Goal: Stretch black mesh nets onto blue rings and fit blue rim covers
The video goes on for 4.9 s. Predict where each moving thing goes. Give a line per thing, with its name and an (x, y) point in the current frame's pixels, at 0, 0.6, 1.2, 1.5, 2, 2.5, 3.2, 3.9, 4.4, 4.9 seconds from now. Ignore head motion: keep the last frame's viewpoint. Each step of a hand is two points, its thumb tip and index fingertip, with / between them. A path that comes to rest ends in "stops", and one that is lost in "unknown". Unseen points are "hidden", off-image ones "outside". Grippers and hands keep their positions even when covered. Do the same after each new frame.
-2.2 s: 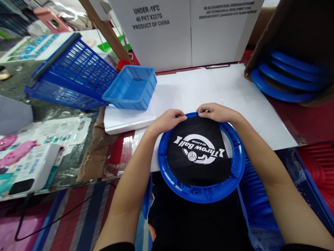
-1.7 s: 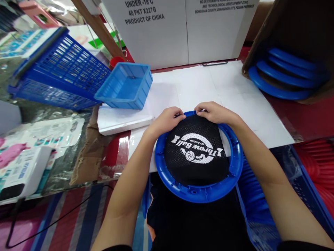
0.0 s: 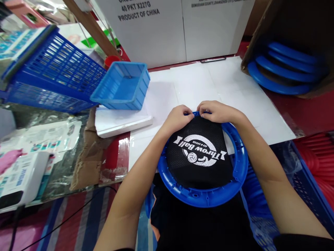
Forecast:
blue ring with black mesh net: (202, 158) (197, 144) (199, 147) (198, 152) (200, 144) (201, 140) stops
left hand: (193, 115)/(193, 117) (181, 114)/(179, 116) (193, 126)/(189, 117) (193, 130)/(186, 127) (183, 117)/(179, 119) (181, 111)/(179, 114) (178, 114)/(177, 115) (176, 111)/(177, 114) stops
right hand: (203, 116)/(201, 119) (212, 106)/(213, 107) (205, 130)/(206, 123) (204, 132)/(210, 127) (209, 116)/(213, 115) (210, 106)/(211, 108) stops

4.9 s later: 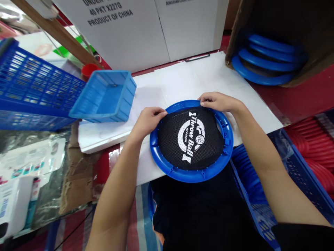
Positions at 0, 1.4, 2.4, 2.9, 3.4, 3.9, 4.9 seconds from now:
blue ring with black mesh net: (192, 139) (191, 146) (190, 147) (189, 147) (190, 147) (190, 150) (190, 156)
left hand: (166, 113)/(168, 116) (175, 123)/(173, 123) (172, 113)/(172, 114) (172, 112)/(172, 114) (172, 112)/(173, 110) (179, 124)/(181, 120) (176, 118)/(175, 120)
right hand: (200, 105)/(201, 107) (191, 120)/(190, 118) (191, 109)/(193, 110) (191, 110)/(194, 111) (192, 111)/(193, 112) (190, 122)/(179, 120) (183, 115)/(185, 117)

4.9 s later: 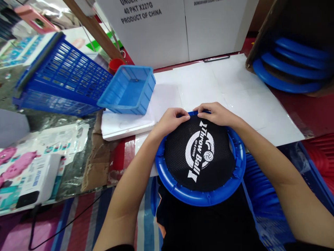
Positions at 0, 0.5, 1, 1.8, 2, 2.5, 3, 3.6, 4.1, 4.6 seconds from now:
blue ring with black mesh net: (200, 156) (200, 157) (201, 157) (202, 156) (202, 159) (208, 139) (209, 142) (201, 151) stops
left hand: (190, 117)/(189, 119) (191, 118)/(189, 116) (191, 116)/(190, 115) (189, 118)/(195, 119) (193, 123)/(195, 123) (181, 116)/(177, 119) (195, 126)/(194, 118) (195, 125)/(192, 120) (189, 118)/(191, 118) (185, 113)/(188, 114)
right hand: (198, 115)/(199, 117) (199, 115)/(200, 117) (199, 115)/(200, 117) (204, 117)/(200, 120) (206, 121)/(202, 124) (210, 108)/(213, 111) (208, 120)/(211, 119) (202, 123)/(206, 121) (206, 115)/(207, 116) (205, 110)/(207, 112)

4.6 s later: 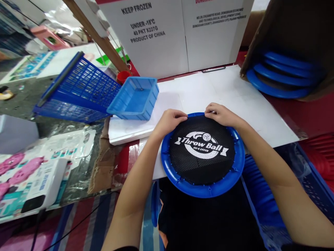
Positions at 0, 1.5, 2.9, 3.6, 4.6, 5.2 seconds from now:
blue ring with black mesh net: (202, 153) (199, 151) (202, 158) (202, 161) (202, 161) (197, 163)
left hand: (186, 118)/(189, 118) (185, 117)/(189, 119) (195, 130)/(197, 127) (191, 123)/(192, 125) (189, 123)/(193, 122) (192, 125)/(193, 125)
right hand: (205, 115)/(206, 117) (205, 115)/(206, 118) (203, 129)/(196, 129) (198, 123)/(197, 124) (198, 121)/(198, 123) (211, 101)/(209, 106)

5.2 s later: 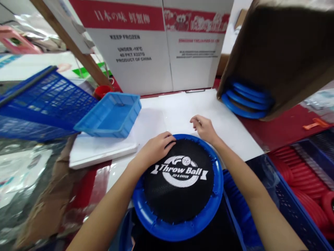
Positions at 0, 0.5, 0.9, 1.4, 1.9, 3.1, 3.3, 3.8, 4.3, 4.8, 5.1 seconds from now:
blue ring with black mesh net: (178, 183) (176, 172) (178, 171) (181, 168) (175, 170) (170, 186) (171, 190) (164, 187) (164, 188) (169, 182) (182, 163)
blue rim cover: (250, 91) (250, 91) (250, 92) (225, 132) (219, 126) (176, 169) (171, 176) (166, 181) (166, 184) (171, 181) (182, 161)
left hand: (174, 142)/(176, 142) (175, 142)/(179, 136) (179, 141)/(182, 135) (177, 145)/(188, 139) (176, 155)/(184, 148) (198, 225)/(189, 197) (201, 233)/(192, 206) (201, 243)/(192, 194) (198, 245)/(193, 189) (192, 242)/(197, 192) (178, 196)/(188, 178)
right hand: (192, 119)/(190, 124) (221, 102)/(218, 93) (247, 99)/(248, 94) (224, 157)/(217, 145) (234, 156)/(230, 139) (225, 217)/(192, 198) (216, 234)/(178, 217) (215, 243)/(180, 214) outside/(178, 224) (219, 240)/(181, 225) (204, 201)/(183, 196)

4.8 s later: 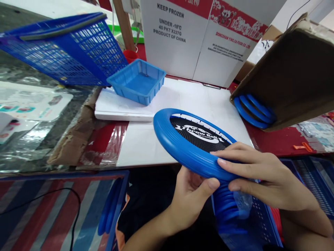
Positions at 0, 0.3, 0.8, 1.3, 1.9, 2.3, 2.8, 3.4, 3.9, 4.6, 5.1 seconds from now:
blue ring with black mesh net: (199, 142) (200, 137) (199, 136) (203, 128) (204, 99) (196, 96) (197, 94) (198, 94) (192, 93) (199, 81) (203, 82)
blue rim cover: (199, 142) (200, 135) (199, 135) (202, 127) (204, 98) (195, 95) (197, 93) (199, 93) (192, 92) (199, 78) (203, 79)
left hand: (218, 175)/(214, 156) (198, 156)/(198, 152) (199, 153)/(193, 159) (200, 153)/(193, 157) (192, 112)/(185, 109) (180, 110)/(174, 106) (179, 107)/(172, 104) (180, 106)/(172, 104) (183, 106)/(175, 105) (183, 107)/(174, 102) (184, 108)/(174, 101)
right hand: (229, 185)/(215, 162) (210, 170)/(196, 161) (205, 172)/(192, 165) (200, 169)/(196, 161) (225, 109)/(228, 107) (218, 108)/(216, 105) (220, 111)/(219, 106) (223, 107)/(220, 105) (209, 111)/(207, 111) (219, 110)/(215, 107) (227, 107)/(222, 104)

